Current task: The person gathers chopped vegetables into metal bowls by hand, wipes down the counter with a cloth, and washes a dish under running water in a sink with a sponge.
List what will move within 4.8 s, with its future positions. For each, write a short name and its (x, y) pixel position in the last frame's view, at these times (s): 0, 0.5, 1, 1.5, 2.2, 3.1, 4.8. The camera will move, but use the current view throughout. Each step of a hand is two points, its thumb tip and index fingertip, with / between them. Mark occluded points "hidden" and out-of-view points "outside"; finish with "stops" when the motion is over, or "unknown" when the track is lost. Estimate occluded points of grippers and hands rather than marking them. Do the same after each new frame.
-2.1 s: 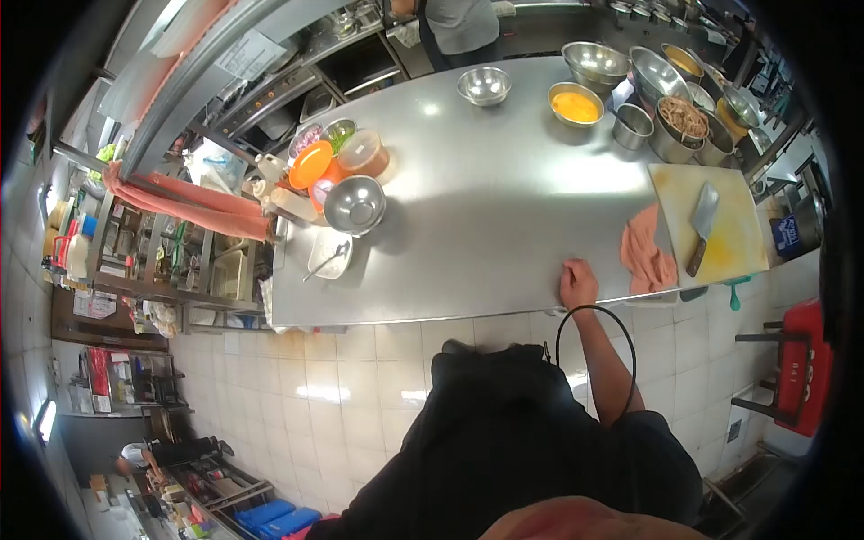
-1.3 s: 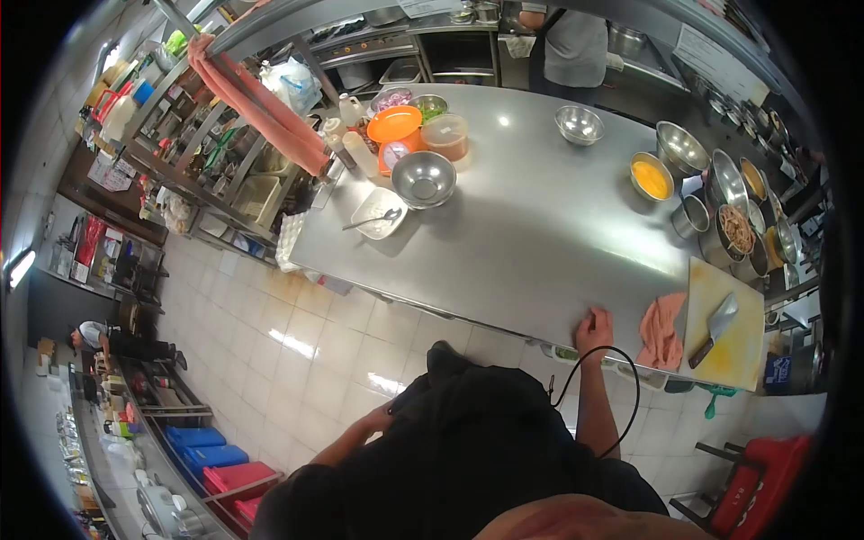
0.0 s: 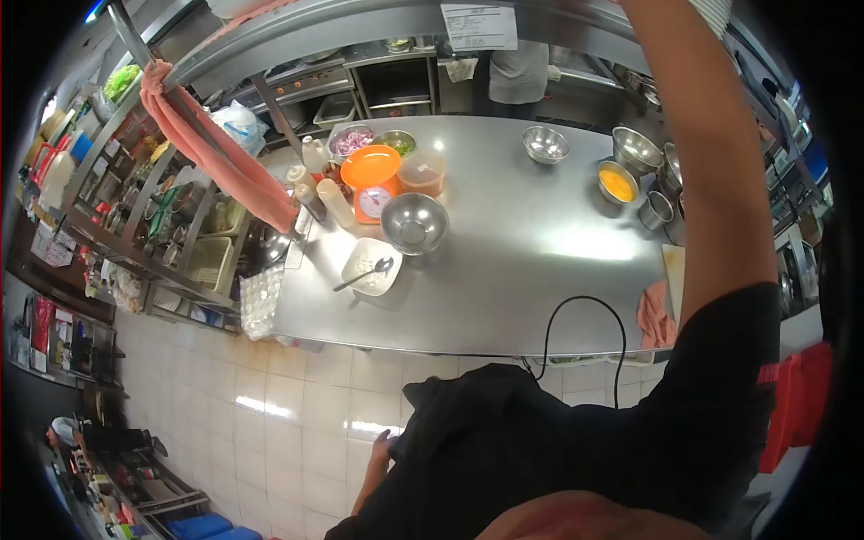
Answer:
white square dish: hidden hidden hidden (496, 203) (500, 163) (505, 168) (505, 168)
steel mixing bowl: (414, 223) (414, 223) (414, 223) (414, 223) (414, 223) (418, 220) (422, 490)

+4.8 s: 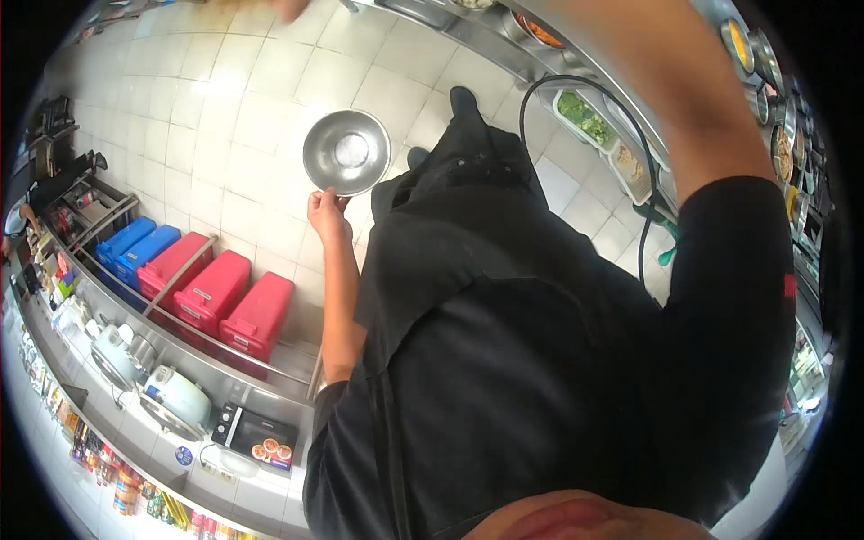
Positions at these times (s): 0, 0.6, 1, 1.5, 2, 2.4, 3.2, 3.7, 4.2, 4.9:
steel mixing bowl: (347, 153) (361, 179) (340, 169) (374, 148) (407, 138) (403, 137) (429, 88) (422, 81) (365, 95) (321, 77)
handful of carrot strips: hidden hidden hidden hidden hidden hidden hidden (453, 57) (358, 102) (313, 76)
left hand: (331, 188)/(325, 197) (343, 215)/(340, 225) (322, 208)/(318, 218) (345, 182)/(343, 191) (373, 164)/(367, 172) (371, 160)/(366, 168) (394, 104)/(388, 110) (392, 99)/(386, 104) (338, 124)/(335, 133) (289, 102)/(282, 109)
right hand: (314, 23)/(327, 20) (424, 188)/(424, 181) (433, 213)/(433, 206) (540, 232)/(542, 237) (560, 162)/(563, 157) (539, 20)/(551, 16) (585, 15)/(578, 8) (462, 57)/(458, 51) (371, 79)/(367, 74) (551, 44)/(556, 49)

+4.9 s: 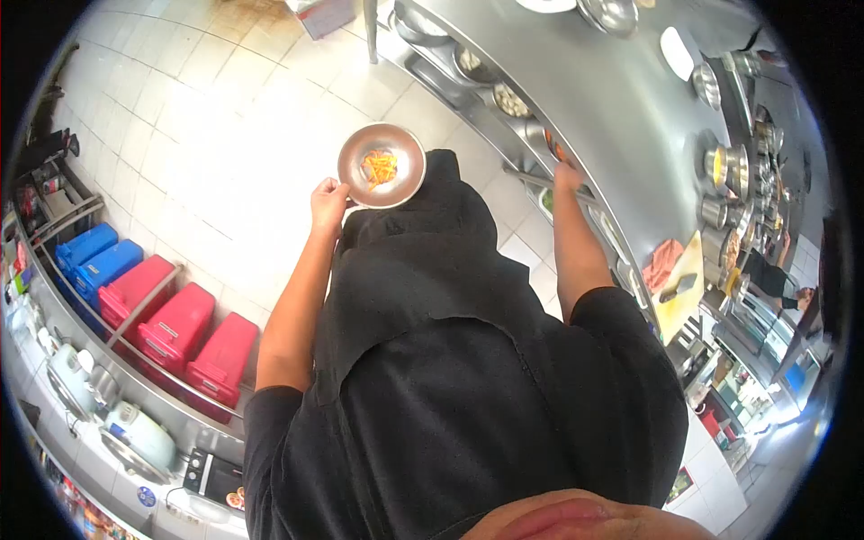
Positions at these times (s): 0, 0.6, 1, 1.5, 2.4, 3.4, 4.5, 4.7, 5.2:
steel mixing bowl: (381, 165) (275, 83) (189, 57) (147, 53) (133, 11) outside hidden hidden hidden
handful of carrot strips: (379, 166) (276, 84) (189, 59) (148, 53) (134, 11) outside hidden hidden hidden
left hand: (348, 185)/(342, 193) (252, 113)/(246, 120) (173, 88)/(168, 93) (136, 80)/(131, 85) (120, 32)/(116, 36) (120, 19)/(114, 24) unknown
right hand: (564, 160)/(565, 163) (352, 54)/(349, 57) outside unknown

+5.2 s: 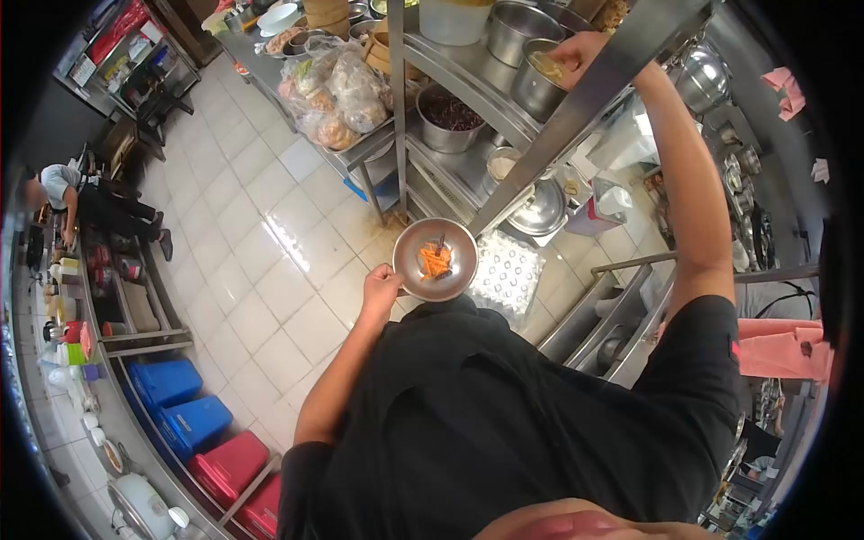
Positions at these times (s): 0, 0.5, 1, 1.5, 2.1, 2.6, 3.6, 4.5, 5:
steel mixing bowl: (435, 259) (436, 265) (447, 266) (442, 268) (455, 260) (471, 256) (459, 266) (476, 266) (493, 249)
handful of carrot strips: (433, 261) (436, 266) (445, 268) (441, 270) (455, 261) (468, 257) (460, 268) (475, 269) (490, 252)
pinch of dark vegetable strips: (440, 246) (443, 251) (453, 252) (447, 255) (462, 246) (464, 249) (468, 255) (485, 256) (502, 239)
handful of pale yellow strips: hidden (571, 55) (569, 63) (561, 58) (638, 89) (469, 261) (458, 275) (472, 275) (485, 263)
handful of red pepper strips: hidden hidden hidden hidden hidden hidden hidden (652, 82) (493, 250)
left hand: (401, 274)/(397, 278) (405, 278)/(400, 283) (414, 276)/(408, 281) (412, 278)/(405, 283) (421, 270)/(416, 274) (439, 262)/(435, 266) (425, 278)/(417, 282) (439, 273)/(435, 276) (459, 253)/(454, 254)
right hand: (570, 82)/(560, 67) (572, 50)/(578, 53) (576, 58)/(580, 62) (566, 54)/(574, 60) (640, 75)/(636, 72) (496, 243)/(491, 228) (596, 72)/(601, 76) (654, 65)/(648, 63) (508, 240)/(505, 226)

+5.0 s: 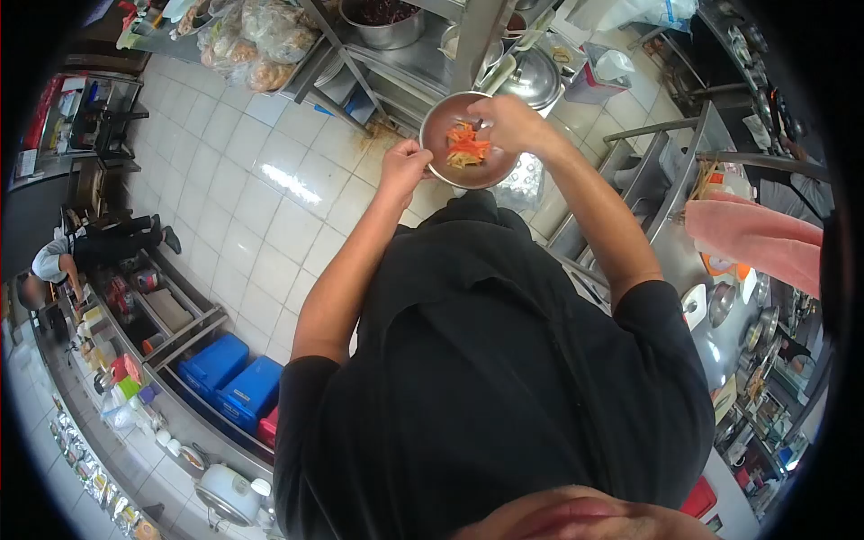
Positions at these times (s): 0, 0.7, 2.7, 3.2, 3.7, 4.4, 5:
steel mixing bowl: (468, 139) (471, 142) hidden hidden hidden (506, 134) (498, 135)
handful of carrot strips: (466, 143) (470, 148) hidden hidden hidden (500, 143) (496, 145)
handful of red pepper strips: (468, 140) (472, 142) hidden hidden hidden (506, 139) (501, 144)

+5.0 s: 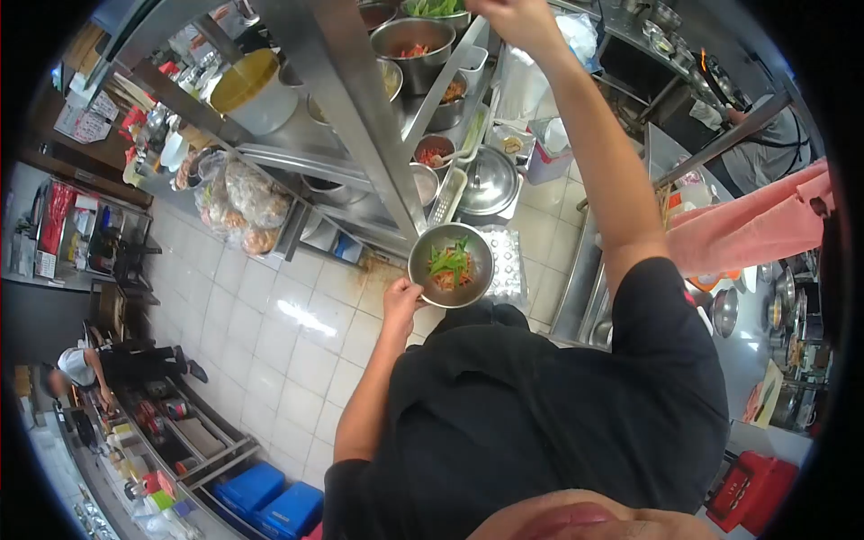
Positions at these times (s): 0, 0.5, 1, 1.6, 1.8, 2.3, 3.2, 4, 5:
steel mixing bowl: (450, 265) (444, 275) (455, 287) (548, 369) (580, 395) (646, 456) (703, 470) (730, 477) (767, 447)
handful of carrot strips: (450, 274) (443, 286) (452, 297) (542, 378) (574, 403) (641, 462) (701, 470) (729, 478) (766, 446)
handful of red pepper strips: (454, 271) (447, 281) (459, 297) (547, 379) (577, 404) (642, 463) (700, 473) (728, 479) (766, 446)
handful of green vegetable strips: (448, 261) (442, 269) (453, 285) (551, 366) (582, 392) (646, 455) (706, 468) (732, 476) (767, 447)
left hand: (420, 287)/(415, 289) (415, 298)/(411, 301) (422, 307)/(418, 308) (515, 370)/(510, 368) (551, 395)/(548, 393) (636, 449)/(635, 448) (707, 455)/(708, 453) (734, 464)/(734, 463) (764, 427)/(762, 428)
right hand: (471, 9)/(473, 8) outside (538, 181)/(537, 174) (577, 403)/(583, 396) (616, 433)/(622, 426) (659, 490)/(663, 485) (691, 502)/(691, 502) (724, 491)/(722, 494) (762, 457)/(761, 458)

